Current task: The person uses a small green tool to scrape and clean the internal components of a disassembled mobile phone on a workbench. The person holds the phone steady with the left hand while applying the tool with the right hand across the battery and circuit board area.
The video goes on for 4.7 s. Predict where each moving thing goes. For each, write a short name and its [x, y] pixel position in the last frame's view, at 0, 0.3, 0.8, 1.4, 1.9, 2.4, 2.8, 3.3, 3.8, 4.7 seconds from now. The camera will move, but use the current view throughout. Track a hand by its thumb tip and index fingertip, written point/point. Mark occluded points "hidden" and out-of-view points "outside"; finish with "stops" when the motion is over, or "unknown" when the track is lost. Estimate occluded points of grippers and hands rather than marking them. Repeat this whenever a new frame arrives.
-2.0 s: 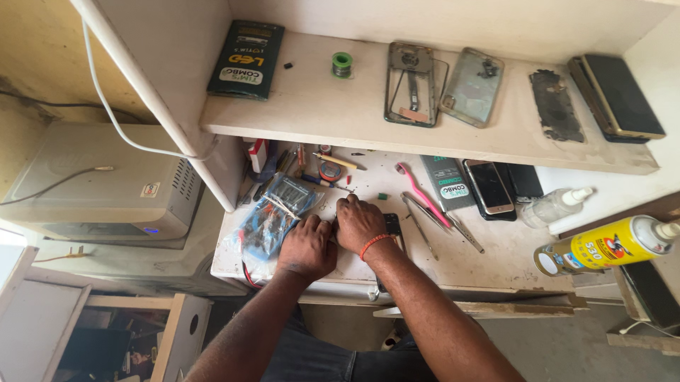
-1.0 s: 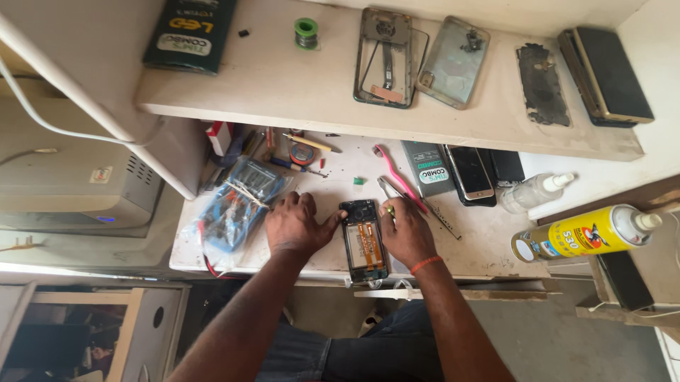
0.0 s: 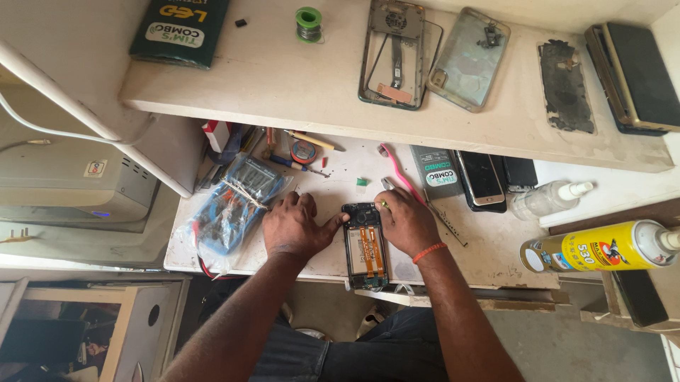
small green hand tool: [382, 204] [391, 204] [392, 198] [436, 185] [403, 201] [395, 202] [393, 202] [391, 202] [391, 201] [389, 196]
right hand: [379, 208]/[380, 202] [383, 206]/[381, 199] [383, 200]/[381, 197] [422, 180]/[416, 180] [411, 194]/[413, 189] [402, 195]/[405, 189] [400, 195]/[403, 189] [397, 195]/[400, 188] [397, 194]/[401, 188] [393, 198]/[394, 167]

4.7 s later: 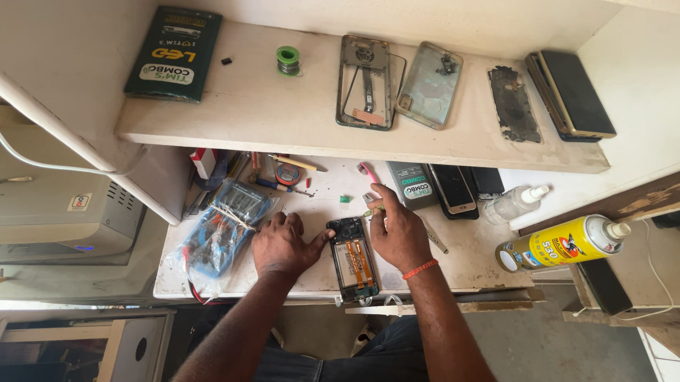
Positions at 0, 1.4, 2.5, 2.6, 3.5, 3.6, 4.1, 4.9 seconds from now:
small green hand tool: [373, 212] [371, 207] [373, 203] [373, 203] [371, 202] [370, 201] stops
right hand: [377, 213]/[375, 184] [369, 205]/[370, 179] [370, 208]/[377, 178] [372, 208]/[377, 177] [368, 206]/[373, 184] stops

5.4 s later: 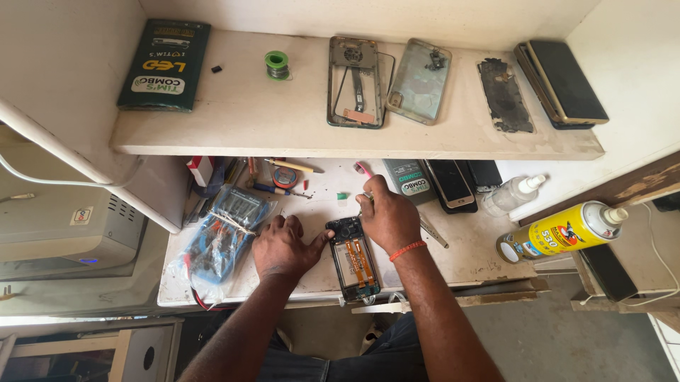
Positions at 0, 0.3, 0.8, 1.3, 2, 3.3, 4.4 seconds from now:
right hand: [360, 199]/[369, 187] [363, 205]/[367, 184] [357, 206]/[367, 184] [360, 208]/[366, 185] [361, 209]/[368, 189] [357, 207]/[373, 185] [358, 213]/[356, 185]

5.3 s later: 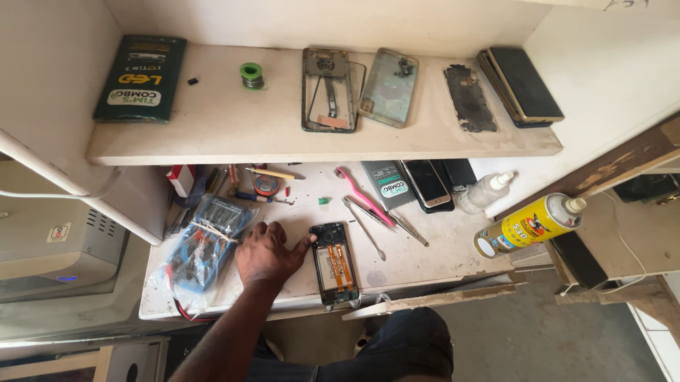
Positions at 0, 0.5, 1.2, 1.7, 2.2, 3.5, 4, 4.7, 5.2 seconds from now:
small green hand tool: hidden hidden hidden [391, 265] [375, 234] [361, 228] [363, 225] [358, 226] [354, 229]
left hand: [315, 240]/[281, 244] [314, 239]/[282, 240] [317, 238]/[284, 243] [298, 233]/[284, 242] [313, 233]/[286, 242] [319, 237]/[287, 242] stops

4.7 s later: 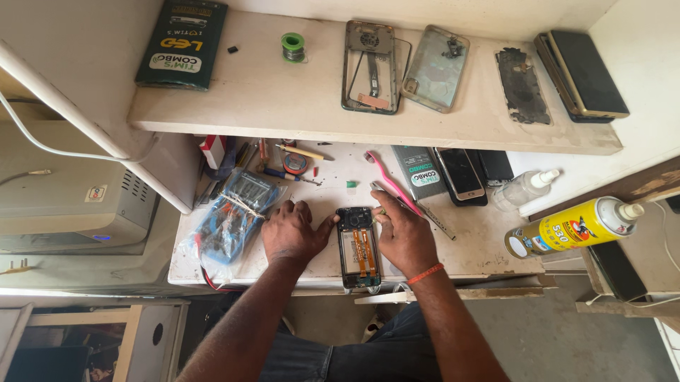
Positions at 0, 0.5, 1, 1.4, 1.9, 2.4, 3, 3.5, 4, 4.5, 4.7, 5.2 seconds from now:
small green hand tool: [380, 212] [376, 215] [376, 215] [376, 216] [376, 215] [373, 215] [378, 212] [379, 210] [372, 210] [365, 211] stops
right hand: [383, 217]/[374, 192] [377, 217]/[373, 192] [378, 218]/[373, 191] [378, 219]/[370, 193] [375, 217]/[372, 189] [367, 217]/[365, 186] [365, 214]/[374, 187] [368, 213]/[375, 183] [373, 220]/[362, 195] [361, 216]/[360, 191] [359, 216]/[357, 190] [355, 215]/[355, 189]

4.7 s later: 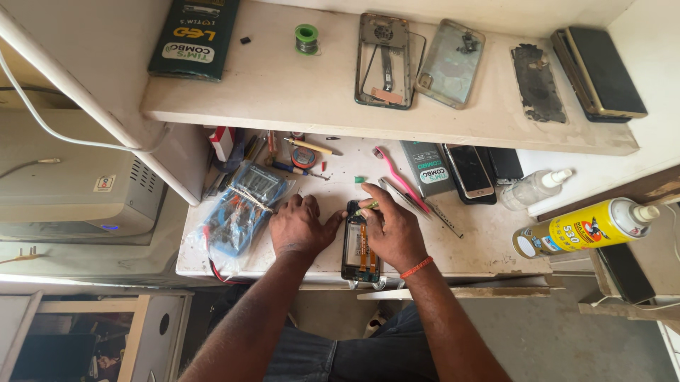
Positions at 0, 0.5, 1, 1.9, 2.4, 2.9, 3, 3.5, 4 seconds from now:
small green hand tool: [371, 206] [368, 205] [360, 205] [383, 188] [378, 188] [381, 185] [387, 185] [384, 190] [395, 193]
right hand: [365, 212]/[364, 185] [361, 210]/[362, 184] [357, 211]/[353, 183] [379, 194]/[383, 168] [371, 192]/[375, 169] [378, 188]/[385, 158] [384, 188]/[394, 158] [379, 192]/[389, 164] [389, 197]/[399, 168]

